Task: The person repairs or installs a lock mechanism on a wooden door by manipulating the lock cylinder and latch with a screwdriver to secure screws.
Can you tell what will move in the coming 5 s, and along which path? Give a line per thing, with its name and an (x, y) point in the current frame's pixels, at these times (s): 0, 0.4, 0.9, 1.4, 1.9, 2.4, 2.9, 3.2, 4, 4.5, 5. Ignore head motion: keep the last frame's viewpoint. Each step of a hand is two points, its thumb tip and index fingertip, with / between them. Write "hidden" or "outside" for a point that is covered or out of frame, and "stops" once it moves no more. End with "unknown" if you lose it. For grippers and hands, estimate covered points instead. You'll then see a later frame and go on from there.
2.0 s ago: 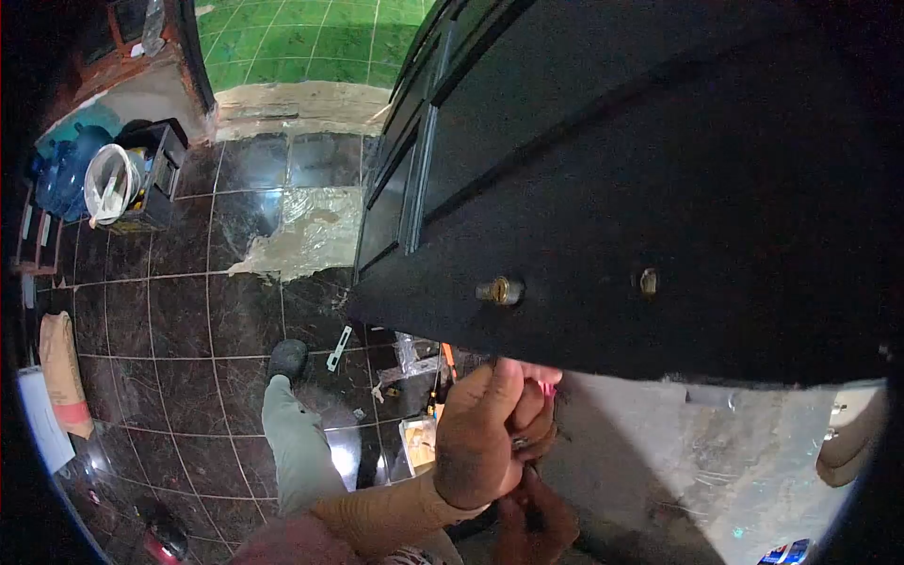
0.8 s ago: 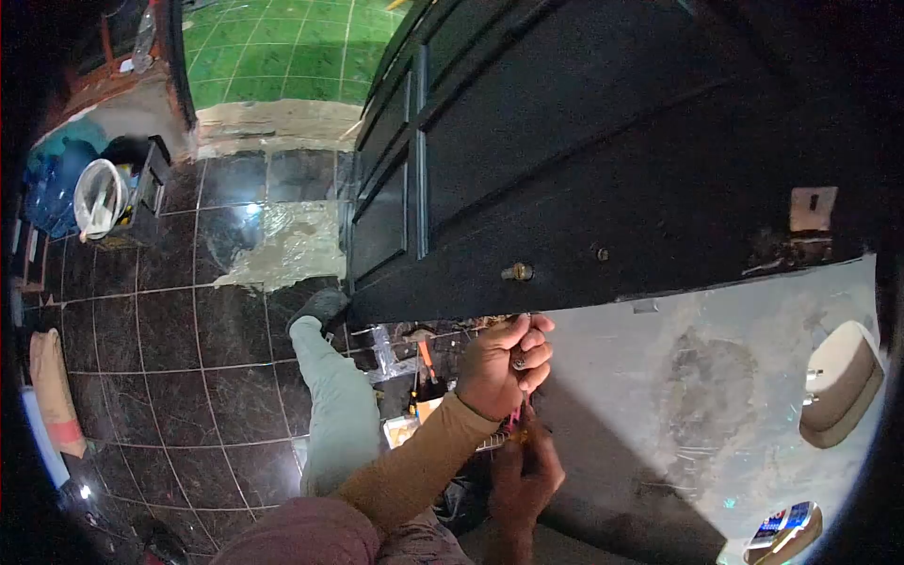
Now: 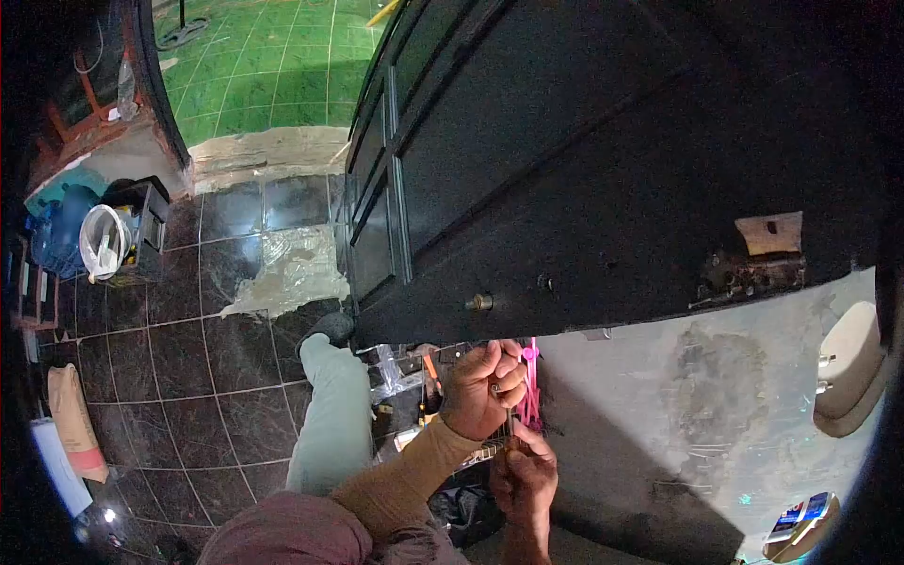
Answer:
screwdriver with amber handle: (510, 431) (514, 432) (515, 425) (517, 427) (526, 421) (535, 421) (539, 415) (534, 419) (536, 405) (554, 403) (548, 402)
left hand: (489, 341)/(515, 351) (493, 342)/(517, 353) (508, 330)/(526, 342) (501, 334)/(519, 348) (510, 330)/(521, 344) (520, 336)/(530, 332) (521, 296)/(502, 300) (501, 278)/(494, 288) (525, 294)/(512, 304) (517, 313)/(508, 299) (522, 290)/(515, 297)
right hand: (513, 455)/(514, 426) (519, 449)/(508, 419) (523, 460)/(524, 424) (513, 453)/(523, 424) (536, 451)/(527, 424) (566, 441)/(553, 420) (559, 440)/(535, 420) (535, 441)/(538, 417) (541, 441)/(540, 419) (562, 446)/(560, 413) (570, 440)/(548, 412)

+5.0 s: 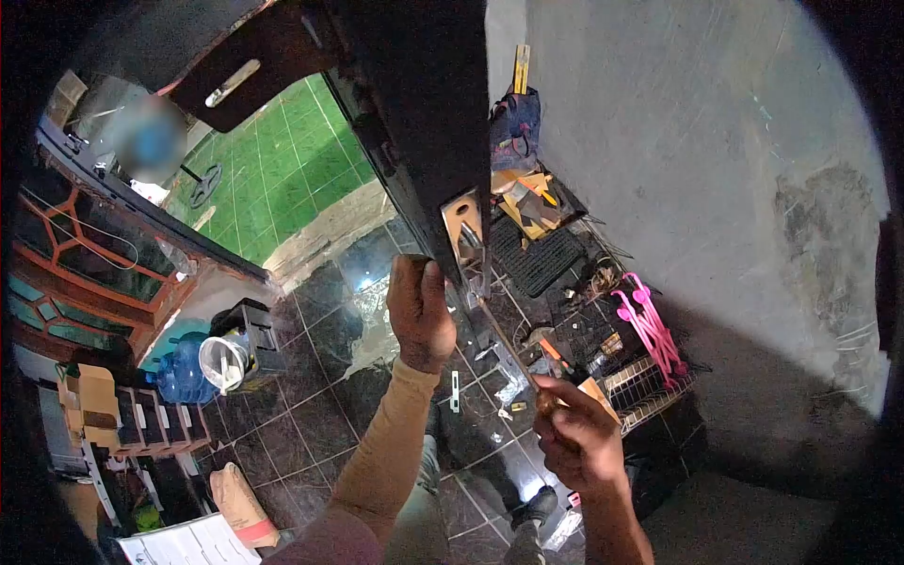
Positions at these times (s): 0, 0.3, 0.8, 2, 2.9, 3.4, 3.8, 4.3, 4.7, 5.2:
screwdriver with amber handle: (523, 370) (526, 362) (538, 366) (521, 374) (530, 370) (535, 358) (552, 347) (559, 354) (548, 365) (553, 356)
left hand: (427, 263)/(435, 271) (434, 265)/(437, 266) (440, 289)/(435, 284) (481, 294)/(410, 256) (434, 292)/(425, 270) (432, 286)/(425, 272) (451, 278)/(444, 264) stops
right hand: (561, 413)/(539, 381) (548, 419)/(543, 381) (564, 398)/(563, 364) (547, 420)/(545, 383) (555, 412)/(550, 379) (553, 405)/(555, 376) (572, 397)/(569, 355) (569, 393)/(568, 365) (563, 398)/(554, 376) (569, 404)/(568, 368)

